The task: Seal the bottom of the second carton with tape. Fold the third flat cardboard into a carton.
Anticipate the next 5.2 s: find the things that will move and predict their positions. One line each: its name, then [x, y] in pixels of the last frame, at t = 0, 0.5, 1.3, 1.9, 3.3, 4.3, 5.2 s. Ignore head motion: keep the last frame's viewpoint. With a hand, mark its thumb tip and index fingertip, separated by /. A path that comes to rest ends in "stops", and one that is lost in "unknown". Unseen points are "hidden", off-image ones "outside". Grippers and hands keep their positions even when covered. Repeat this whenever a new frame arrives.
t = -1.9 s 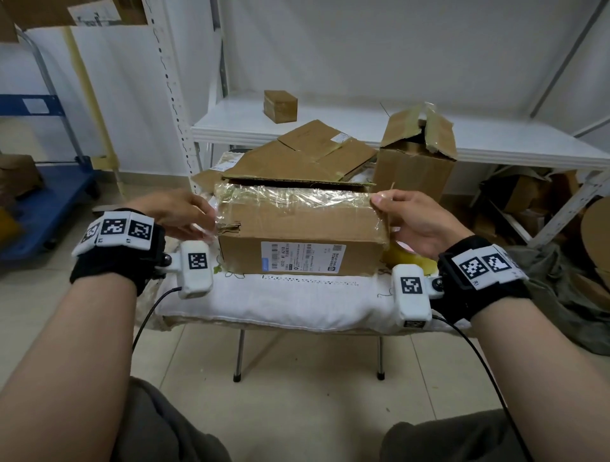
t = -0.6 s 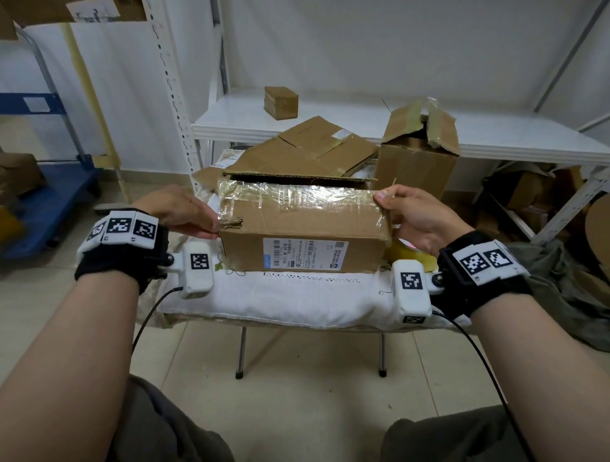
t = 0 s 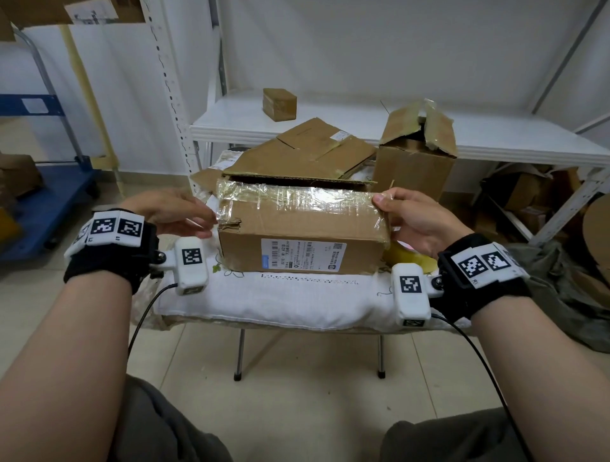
small taped carton with shipping label: [302, 226] [304, 230] [303, 230] [293, 199] [311, 172] [337, 163] [336, 205]
large foldable cardboard carton: [296, 155] [296, 155] [296, 155] [296, 155] [255, 166] [166, 129] [229, 65]
left hand: [212, 222]/[215, 223] [210, 233]/[214, 229] [220, 206]/[219, 235] [213, 175]/[225, 190] [247, 181]/[244, 189] [170, 179]/[139, 162] [183, 167]/[164, 146]
right hand: [371, 200]/[378, 206] [371, 200]/[376, 205] [376, 204]/[371, 219] [370, 181]/[358, 200] [327, 183]/[328, 206] [332, 167]/[335, 192] [344, 110]/[343, 127]

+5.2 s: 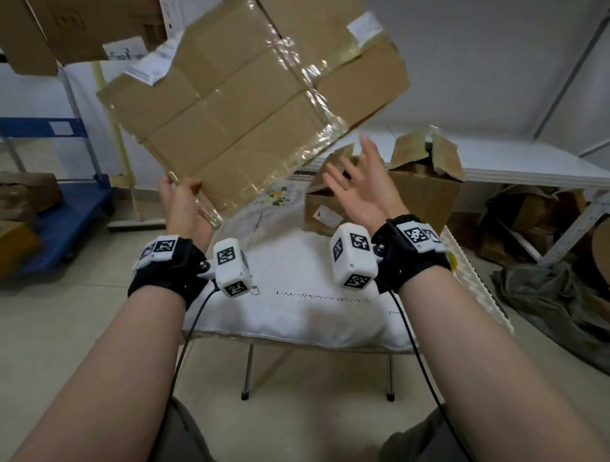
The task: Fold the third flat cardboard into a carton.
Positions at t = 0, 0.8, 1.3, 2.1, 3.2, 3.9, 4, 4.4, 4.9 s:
large foldable cardboard carton: [253, 100] [301, 121] [297, 127] [310, 176] [283, 212] [289, 218] stops
left hand: [205, 190]/[189, 170] [187, 171]/[179, 163] [184, 162]/[167, 155] [224, 178]/[205, 155] [218, 155]/[178, 123] [166, 116]/[187, 116] [164, 109]/[188, 113] [169, 117]/[195, 112] [161, 122]/[199, 138]
right hand: [356, 140]/[354, 153] [436, 155]/[446, 164] [428, 142]/[439, 157] [376, 197]/[365, 203] [384, 172]/[400, 129] [362, 191]/[353, 196] [362, 194]/[357, 202] [364, 179]/[367, 149] [368, 164]/[382, 138]

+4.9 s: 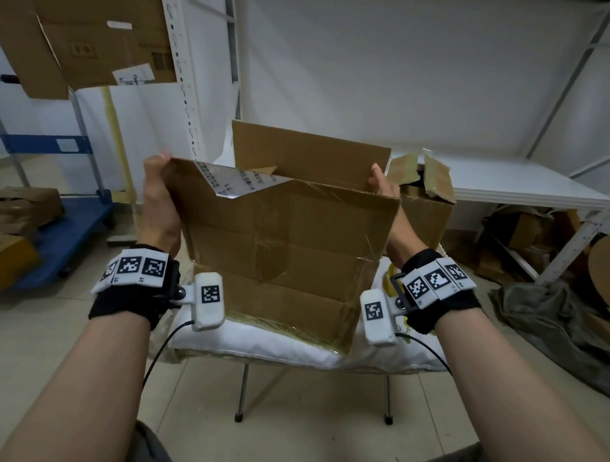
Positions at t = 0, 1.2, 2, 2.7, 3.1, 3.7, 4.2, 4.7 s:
large foldable cardboard carton: [283, 238] [284, 254] [287, 258] [285, 260] [281, 259] [316, 218] [297, 215] [284, 192]
left hand: [164, 148]/[199, 163] [224, 191]/[199, 170] [328, 270]/[326, 207] [326, 267]/[322, 206] [321, 256]/[308, 208] [334, 223]/[325, 158] [275, 135]/[288, 145] [284, 147]/[263, 101]
right hand: [361, 187]/[374, 162] [367, 190]/[345, 187] [384, 186]/[394, 171] [363, 227]/[343, 258] [356, 235]/[342, 261] [406, 179]/[356, 179] [361, 169]/[336, 164] [366, 161]/[341, 160]

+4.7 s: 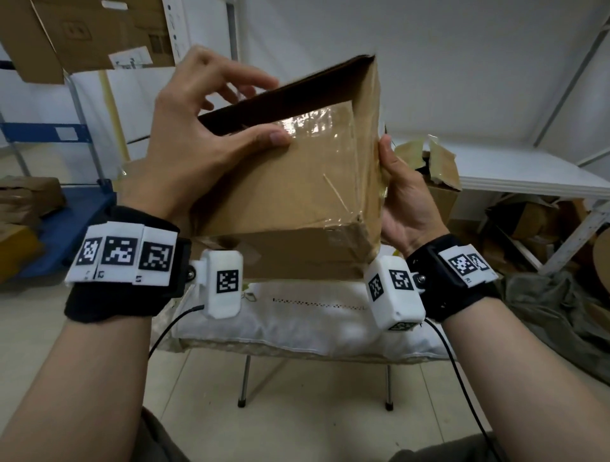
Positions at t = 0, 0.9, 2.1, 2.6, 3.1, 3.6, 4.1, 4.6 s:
large foldable cardboard carton: [286, 176] [292, 137] [270, 191] [280, 189] [285, 189] [270, 186] [267, 190] [271, 203]
left hand: [286, 127]/[264, 78] [293, 203]/[263, 151] [196, 180]/[169, 191] [177, 178]/[218, 203] [213, 204]/[271, 224] [200, 216]/[258, 222] [234, 230]/[274, 231] [262, 255]/[273, 252]
right hand: [370, 144]/[345, 145] [351, 173]/[344, 149] [326, 218]/[319, 203] [340, 203]/[327, 190] [344, 206]/[331, 196] [336, 210]/[322, 200] [340, 227]/[334, 224] [343, 236]/[330, 243]

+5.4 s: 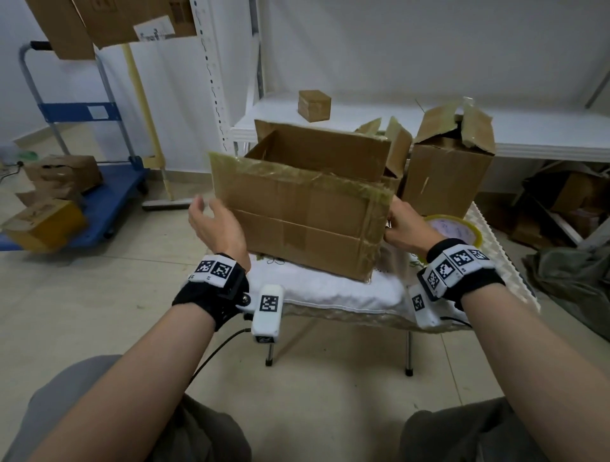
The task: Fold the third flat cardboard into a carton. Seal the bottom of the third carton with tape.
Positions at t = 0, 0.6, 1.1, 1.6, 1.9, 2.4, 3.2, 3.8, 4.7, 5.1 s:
large foldable cardboard carton: [305, 205] [309, 209] [310, 219] [303, 218] [302, 217] [303, 216] [298, 223] stops
yellowish packing tape roll: [452, 234] [452, 234] [452, 234] [452, 234] [439, 250] [436, 217] [344, 186] [346, 190] [349, 189] [340, 188]
left hand: [209, 201]/[201, 194] [249, 184]/[230, 192] [261, 197]/[230, 175] [328, 217]/[320, 195] [329, 216]/[321, 194] [332, 212]/[322, 192] [351, 199]/[326, 164] [321, 183]/[321, 178] [324, 184]/[320, 184] [300, 172]/[296, 174]
right hand: [388, 230]/[374, 225] [387, 188]/[373, 193] [358, 178]/[359, 155] [398, 188]/[387, 185] [406, 230]/[423, 225] [429, 215]/[433, 206] [354, 205]/[349, 185] [348, 205]/[349, 187] [347, 193]/[350, 188] [352, 218]/[361, 191]

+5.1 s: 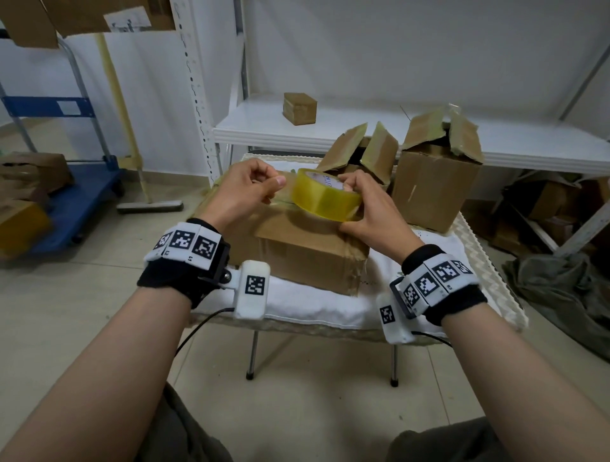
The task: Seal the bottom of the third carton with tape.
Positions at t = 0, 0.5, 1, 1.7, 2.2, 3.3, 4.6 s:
yellowish packing tape roll: [325, 195] [295, 178] [263, 181] [272, 187] [258, 171] [250, 175] [252, 176]
left hand: [283, 177]/[278, 179] [270, 161]/[265, 162] [245, 167]/[240, 169] [218, 161]/[217, 162] [206, 176]/[207, 175] [208, 183]/[215, 185] [219, 175]/[215, 178]
right hand: [338, 226]/[347, 198] [326, 190]/[338, 166] [288, 179]/[306, 164] [297, 193]/[304, 169] [287, 177]/[301, 158] [273, 183]/[284, 157] [278, 194]/[291, 167]

